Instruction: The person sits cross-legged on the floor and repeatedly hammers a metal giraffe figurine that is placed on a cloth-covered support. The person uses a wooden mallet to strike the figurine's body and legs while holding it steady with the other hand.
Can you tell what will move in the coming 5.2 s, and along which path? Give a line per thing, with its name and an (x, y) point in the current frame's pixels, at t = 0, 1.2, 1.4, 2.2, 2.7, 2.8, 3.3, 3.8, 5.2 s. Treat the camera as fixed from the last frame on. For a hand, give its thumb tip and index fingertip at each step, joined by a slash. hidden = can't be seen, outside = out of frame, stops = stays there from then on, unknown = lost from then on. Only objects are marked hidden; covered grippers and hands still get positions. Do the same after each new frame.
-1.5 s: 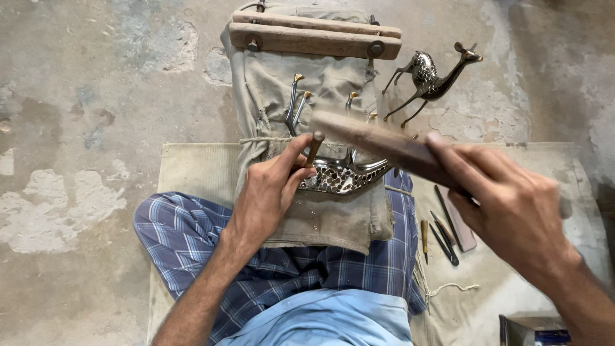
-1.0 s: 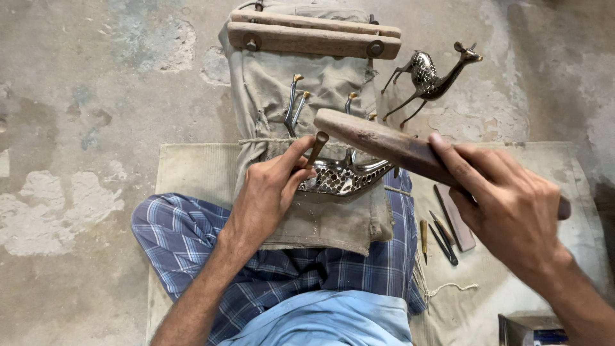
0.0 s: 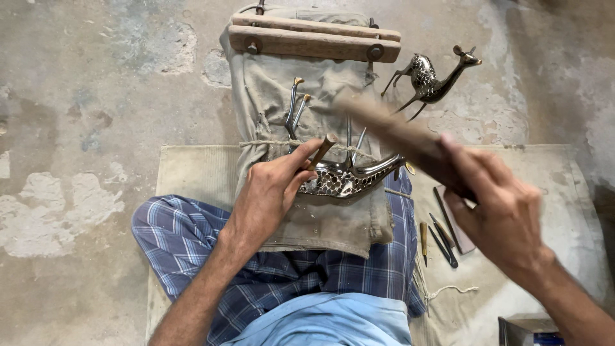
flat wooden mallet stick: (428, 154) (432, 138) (437, 161) (435, 148) (439, 165) (439, 156) (430, 96) (428, 108) (432, 106)
small brown metal punch: (320, 154) (314, 151) (316, 147) (314, 143) (310, 140) (310, 140) (310, 139) (311, 138) (318, 137)
left hand: (312, 176)/(318, 138) (312, 173)/(309, 136) (311, 169)/(312, 133) (309, 166)/(308, 128) (314, 165)/(308, 125) (313, 164)/(308, 125) (313, 164)/(306, 126) (311, 162)/(309, 124) (314, 162)/(315, 125)
right hand: (447, 186)/(452, 142) (453, 168)/(461, 116) (451, 187)/(431, 148) (449, 167)/(429, 130) (448, 181)/(421, 146) (452, 168)/(424, 139) (451, 139)/(448, 73) (456, 149)/(449, 92) (451, 157)/(458, 94)

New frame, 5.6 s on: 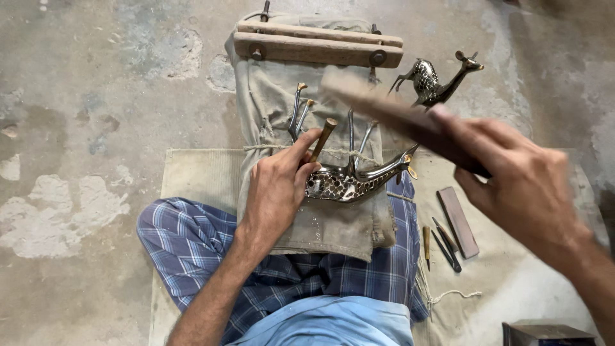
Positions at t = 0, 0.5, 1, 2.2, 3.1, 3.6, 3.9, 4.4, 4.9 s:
flat wooden mallet stick: (437, 135) (441, 157) (432, 157) (427, 144) (433, 147) (438, 146) (426, 143) (439, 145) (396, 163)
small brown metal punch: (322, 141) (309, 142) (288, 171) (290, 173) (294, 172) (294, 170) (293, 168) (293, 169) hidden
left hand: (316, 165)/(318, 130) (308, 162)/(307, 129) (300, 180)/(278, 157) (303, 179)/(281, 161) (304, 179)/(286, 160) (303, 179)/(286, 158) (304, 179)/(287, 156) (305, 180)/(285, 158) (294, 188)/(278, 172)
right hand: (462, 166)/(447, 116) (455, 185)/(449, 132) (447, 190)/(429, 139) (440, 147)/(405, 127) (444, 150)/(409, 134) (448, 144)/(398, 130) (437, 147)/(406, 128) (464, 148)/(404, 128) (413, 168)/(373, 142)

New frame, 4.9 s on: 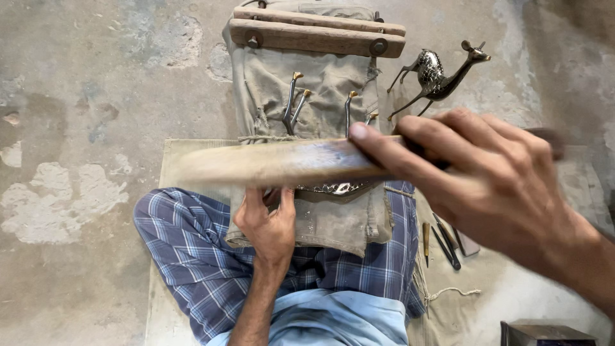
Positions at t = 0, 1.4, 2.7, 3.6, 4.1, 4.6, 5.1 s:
flat wooden mallet stick: (380, 159) (449, 158) (447, 195) (449, 203) (503, 196) (455, 203) (460, 198)
small brown metal punch: hidden (300, 127) (367, 168) (363, 166) stops
left hand: (286, 183)/(270, 166) (301, 153)/(301, 112) (345, 179)/(371, 167) (345, 179)/(369, 160) (340, 179)/(363, 159) (340, 181)/(364, 161) (343, 182)/(365, 164)
right hand: (399, 164)/(355, 136) (430, 189)/(452, 169) (417, 226)/(431, 210) (445, 221)/(467, 190) (473, 211)/(517, 173) (470, 224)/(472, 184) (473, 216)/(481, 181)

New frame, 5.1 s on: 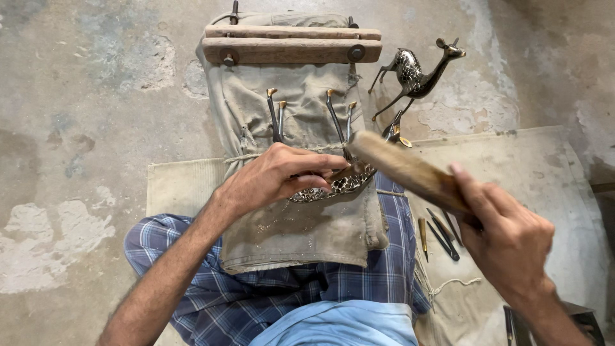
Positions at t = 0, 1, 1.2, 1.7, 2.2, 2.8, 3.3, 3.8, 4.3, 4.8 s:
flat wooden mallet stick: (442, 190) (461, 195) (460, 195) (460, 198) (431, 201) (424, 191) (409, 165) (424, 146) (432, 143) (443, 138)
small brown metal punch: (342, 172) (351, 175) (350, 175) (350, 177) (351, 173) (315, 145) stops
left hand: (326, 187)/(346, 168) (328, 187)/(351, 170) (329, 187)/(353, 170) (329, 187)/(354, 169) (330, 188)/(357, 170) (306, 172)/(315, 140) (305, 168)/(315, 132) stops
right hand: (457, 206)/(460, 172) (446, 213)/(477, 169) (447, 217)/(476, 172) (445, 221)/(465, 177) (443, 225)/(447, 186) (404, 227)/(411, 216) (427, 194)/(418, 150) (438, 180)/(433, 126) (439, 180)/(445, 120) (441, 178)/(460, 122)

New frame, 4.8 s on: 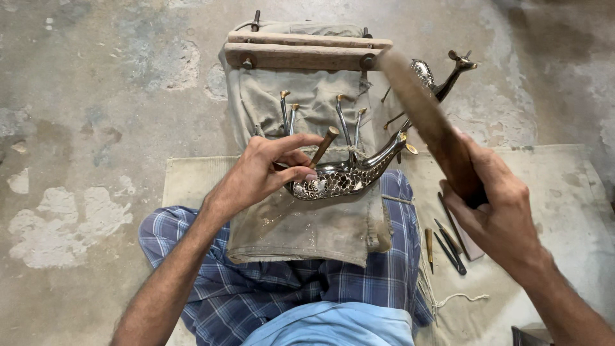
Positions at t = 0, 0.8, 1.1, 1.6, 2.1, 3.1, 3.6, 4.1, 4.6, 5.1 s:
flat wooden mallet stick: (447, 147) (422, 169) (428, 166) (424, 174) (430, 158) (430, 168) (424, 160) (427, 152) (428, 164) (430, 166)
small brown metal punch: (324, 147) (324, 149) (326, 147) (322, 143) (324, 143) (309, 146) (313, 157) stops
left hand: (310, 174)/(322, 139) (312, 175)/(326, 140) (313, 175)/(326, 140) (313, 170)/(322, 133) (314, 169)/(324, 132) (300, 171)/(309, 137) (303, 177)/(314, 147) stops
right hand: (445, 187)/(463, 132) (440, 204)/(433, 157) (445, 196)/(449, 151) (444, 207)/(433, 154) (444, 191)/(435, 139) (442, 200)/(437, 149) (439, 191)/(428, 143) (437, 187)/(433, 133) (441, 192)/(425, 150) (439, 191)/(430, 155)

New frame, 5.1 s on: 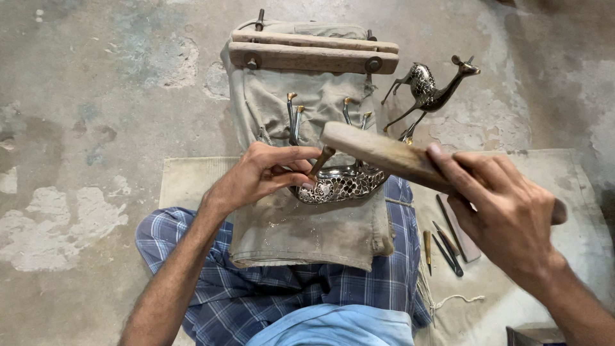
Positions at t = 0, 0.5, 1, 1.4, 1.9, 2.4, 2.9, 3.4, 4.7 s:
flat wooden mallet stick: (434, 170) (437, 174) (443, 176) (436, 186) (434, 185) (429, 189) (432, 179) (433, 177) (433, 191)
small brown metal punch: (321, 161) (323, 162) (324, 160) (327, 154) (334, 159) (334, 157) (334, 158) (335, 159) (337, 163)
left hand: (306, 182)/(323, 152) (306, 183)/(325, 152) (308, 183)/(327, 151) (313, 179)/(328, 146) (317, 183)/(337, 152) (316, 180)/(336, 148) (319, 181)/(337, 146) (316, 183)/(339, 151) (313, 182)/(341, 153)
right hand: (442, 194)/(436, 159) (443, 191)/(446, 152) (441, 198)/(456, 150) (442, 207)/(424, 167) (440, 210)/(434, 162) (441, 217)/(437, 174) (447, 211)/(443, 165) (446, 209)/(448, 163) (434, 228)/(442, 181)

